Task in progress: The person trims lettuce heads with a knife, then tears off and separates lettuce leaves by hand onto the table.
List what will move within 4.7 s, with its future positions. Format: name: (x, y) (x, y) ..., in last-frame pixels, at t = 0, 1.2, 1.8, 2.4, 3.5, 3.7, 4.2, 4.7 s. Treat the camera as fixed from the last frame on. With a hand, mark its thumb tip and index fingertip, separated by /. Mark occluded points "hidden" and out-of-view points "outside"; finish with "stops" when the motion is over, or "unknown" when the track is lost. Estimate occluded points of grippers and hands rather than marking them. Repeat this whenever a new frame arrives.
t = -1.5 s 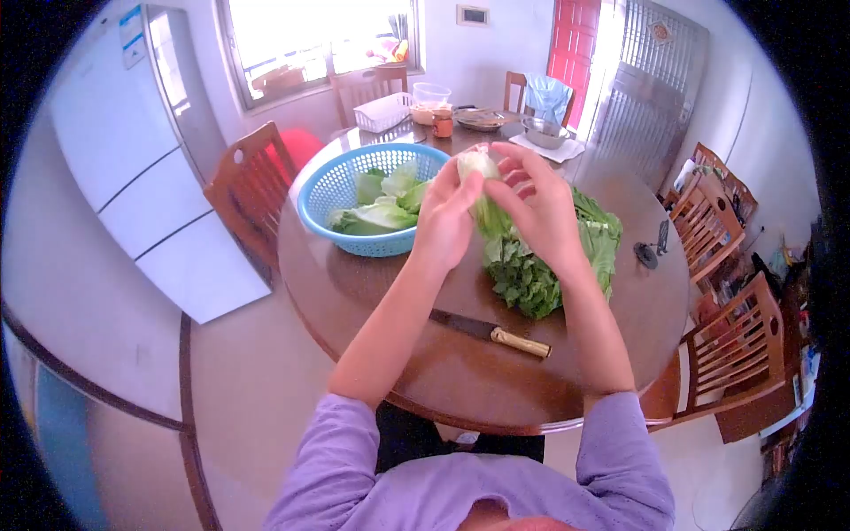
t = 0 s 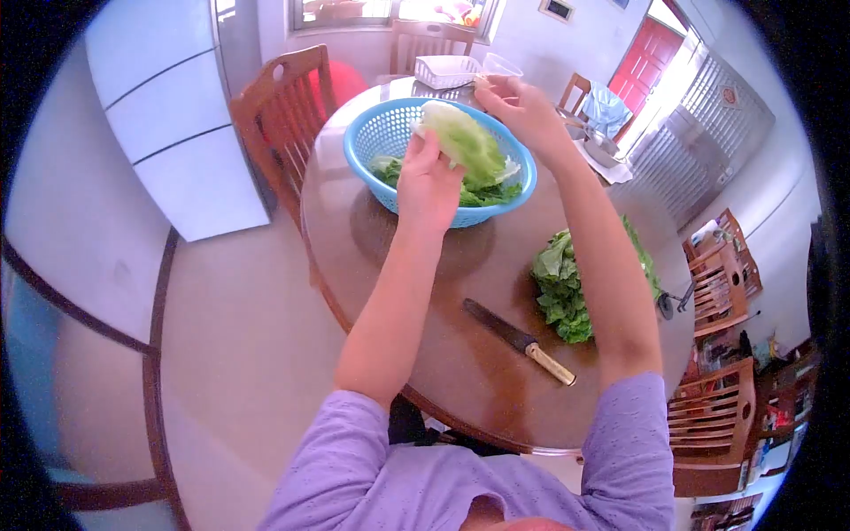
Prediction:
knife with wooden handle: (521, 341) (521, 341) (521, 341) (521, 341) (519, 339) (566, 316) (608, 278) (576, 269)
small pale lettuce heart: (460, 142) (483, 135) (512, 135) (525, 107) (490, 156) (495, 155) (569, 229) (581, 258)
small pale lettuce leaf: hidden hidden (478, 148) (458, 133) hidden hidden hidden hidden
left hand: (425, 131)/(436, 114) (476, 135)/(469, 122) (463, 134)/(467, 128) (441, 127)/(445, 112) (476, 146)/(488, 133) (481, 146)/(496, 136) (573, 227)/(578, 218) (582, 265)/(586, 248)
right hand: (478, 93)/(489, 83) (491, 147)/(500, 126) (533, 134)/(523, 115) (539, 109)/(546, 91) (541, 363)/(552, 354) (584, 340)/(590, 331) (620, 285)/(618, 252) (600, 304)/(620, 260)

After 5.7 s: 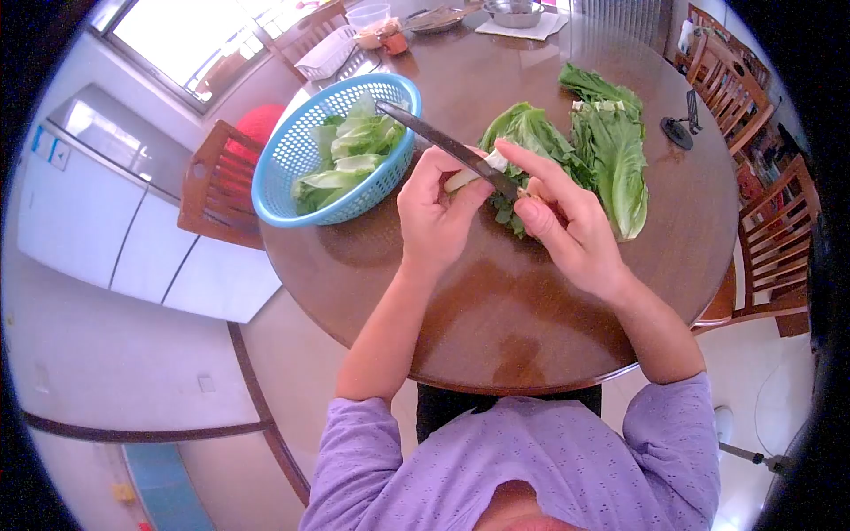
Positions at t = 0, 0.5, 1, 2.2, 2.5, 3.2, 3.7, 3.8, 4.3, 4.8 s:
knife with wooden handle: (486, 170) (526, 182) (528, 144) (638, 115) (651, 121) (649, 104) stops
small pale lettuce heart: (474, 171) (479, 175) (464, 187) hidden hidden hidden hidden hidden hidden hidden
ruffled dark green lettuce head: (527, 149) (527, 149) (527, 149) (527, 149) (527, 149) (527, 149) (534, 177) (530, 174) (526, 175) (482, 84)
left hand: (488, 179)/(477, 160) (496, 185)/(483, 170) (468, 192)/(472, 175) (353, 117)/(335, 89) (521, 111)/(497, 75) (549, 101)/(500, 84) (563, 140)/(493, 116) (559, 139)/(492, 111) (552, 151)/(492, 112) (446, 57)/(446, 57)
right hand: (521, 204)/(508, 145) (528, 194)/(509, 152) (569, 159)/(521, 158) (640, 112)/(630, 113) (651, 114)/(641, 113) (644, 114)/(652, 109) stops

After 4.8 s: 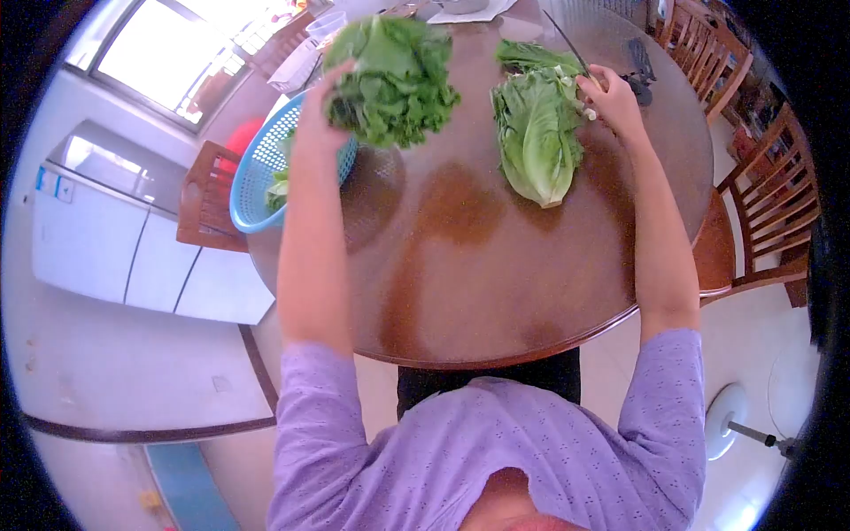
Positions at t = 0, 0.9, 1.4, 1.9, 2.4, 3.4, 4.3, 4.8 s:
knife with wooden handle: (580, 61) (576, 61) (568, 74) (563, 82) (548, 35) (456, 179) stops
ruffled dark green lettuce head: (390, 82) (430, 107) stops
long romaine lettuce head: (539, 138) (539, 138) (539, 138) (536, 121) (535, 120) (322, 115) (316, 125) (322, 132)
left hand: (344, 71)/(353, 67) (429, 71)/(392, 51) (503, 150)/(486, 161) (524, 152)/(525, 141) (547, 185)/(528, 132) (307, 153)/(341, 117) (299, 162)/(351, 119) (301, 153)/(361, 119)
right hand: (576, 78)/(591, 68) (573, 75)/(585, 66) (558, 87)/(571, 103) (550, 79)/(543, 91) (554, 67)/(515, 73) (471, 184)/(456, 149) (341, 55)/(341, 54) (401, 25)/(365, 27)

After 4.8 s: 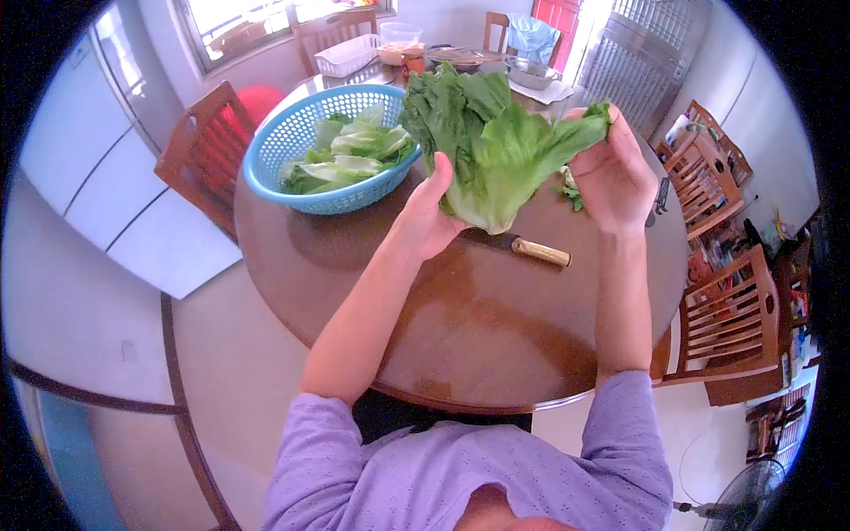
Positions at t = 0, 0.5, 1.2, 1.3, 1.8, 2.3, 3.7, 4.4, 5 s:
long romaine lettuce head: (471, 146) (455, 134) (421, 123) (424, 123) (445, 139) (448, 146) (390, 121) (427, 128) (454, 113)
green lettuce leaf: (547, 153) (530, 159) (615, 171) (616, 149) (597, 193) hidden hidden hidden hidden
long green lettuce leaf: hidden hidden hidden hidden hidden hidden (659, 132) (611, 194) (611, 194)
left hand: (438, 152)/(481, 151) (462, 159)/(460, 140) (375, 134)/(432, 115) (368, 135)/(433, 112) (368, 143)/(457, 126) (374, 146)/(471, 130) (366, 140)/(397, 106) (400, 134)/(452, 119) (467, 165)/(420, 126)
right hand: (624, 131)/(592, 105) (532, 180)/(513, 135) (632, 172)/(606, 139) (625, 138)/(615, 117) (596, 180)/(608, 161) (554, 155)/(545, 140) (625, 132)/(651, 117) (583, 134)/(581, 120) (516, 150)/(521, 122)

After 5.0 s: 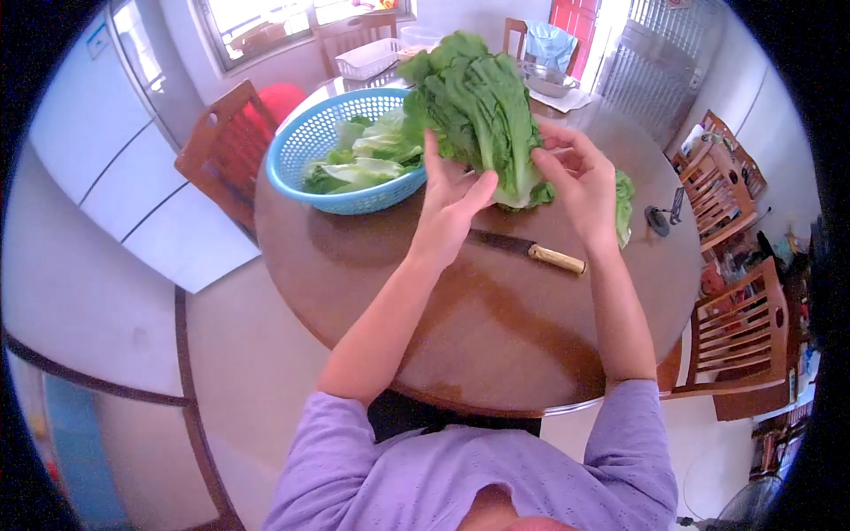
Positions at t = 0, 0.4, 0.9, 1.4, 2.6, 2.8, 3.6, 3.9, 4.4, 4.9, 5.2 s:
long romaine lettuce head: (475, 119) (471, 109) (465, 126) (468, 124) (466, 132) (457, 130) (460, 132) (474, 131) (476, 131) (481, 129) (492, 131)
left hand: (487, 170)/(442, 131) (492, 176)/(443, 122) (504, 185)/(486, 143) (504, 186)/(478, 137) (490, 174)/(480, 145) (492, 175)/(479, 148) (500, 182)/(480, 151) (491, 178)/(486, 150) (503, 192)/(485, 149) (502, 190)/(469, 140) (502, 185)/(464, 144)
right hand: (535, 157)/(540, 130) (531, 155)/(537, 130) (542, 153)/(542, 144) (541, 151)/(530, 142) (578, 127)/(585, 113) (525, 168)/(533, 155) (539, 169)/(532, 154) (551, 160)/(539, 150) (549, 154)/(545, 154) (566, 144)/(557, 141) (567, 138)/(552, 129)

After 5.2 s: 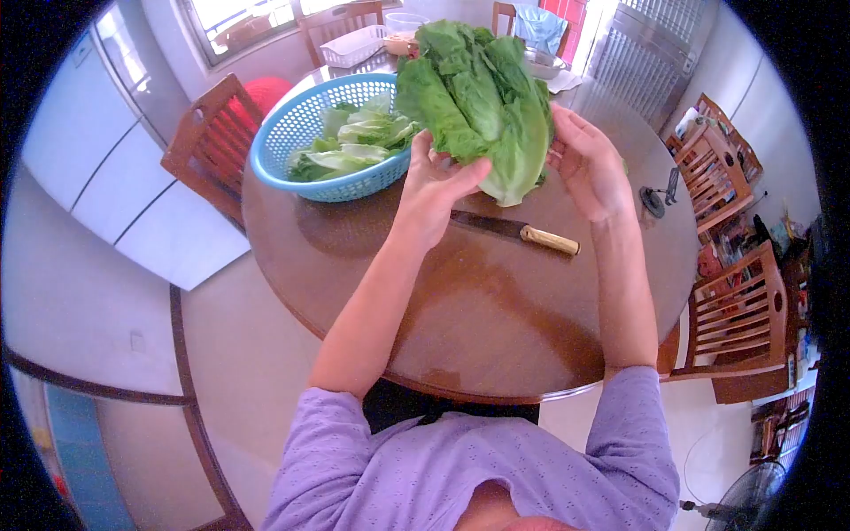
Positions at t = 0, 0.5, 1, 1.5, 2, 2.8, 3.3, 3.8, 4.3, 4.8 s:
long romaine lettuce head: (477, 110) (467, 112) (445, 103) (451, 115) (416, 102) (456, 106) (453, 92) (493, 103) (485, 103) (486, 108)
broad green lettuce leaf: hidden (535, 104) (542, 107) (514, 110) (607, 99) (628, 171) stops
left hand: (489, 165)/(449, 125) (483, 159)/(441, 128) (467, 151)/(422, 123) (481, 159)/(471, 132) (405, 132)/(431, 106) (443, 158)/(455, 123) (500, 174)/(437, 119) (469, 156)/(439, 109) (447, 141)/(419, 110) (459, 150)/(433, 118)
right hand: (556, 116)/(540, 107) (548, 133)/(541, 106) (546, 149)/(534, 103) (537, 175)/(521, 115) (613, 132)/(595, 85) (576, 134)/(574, 107) (483, 171)/(505, 112) (574, 108)/(547, 104) (570, 116)/(544, 101) (518, 151)/(512, 123)

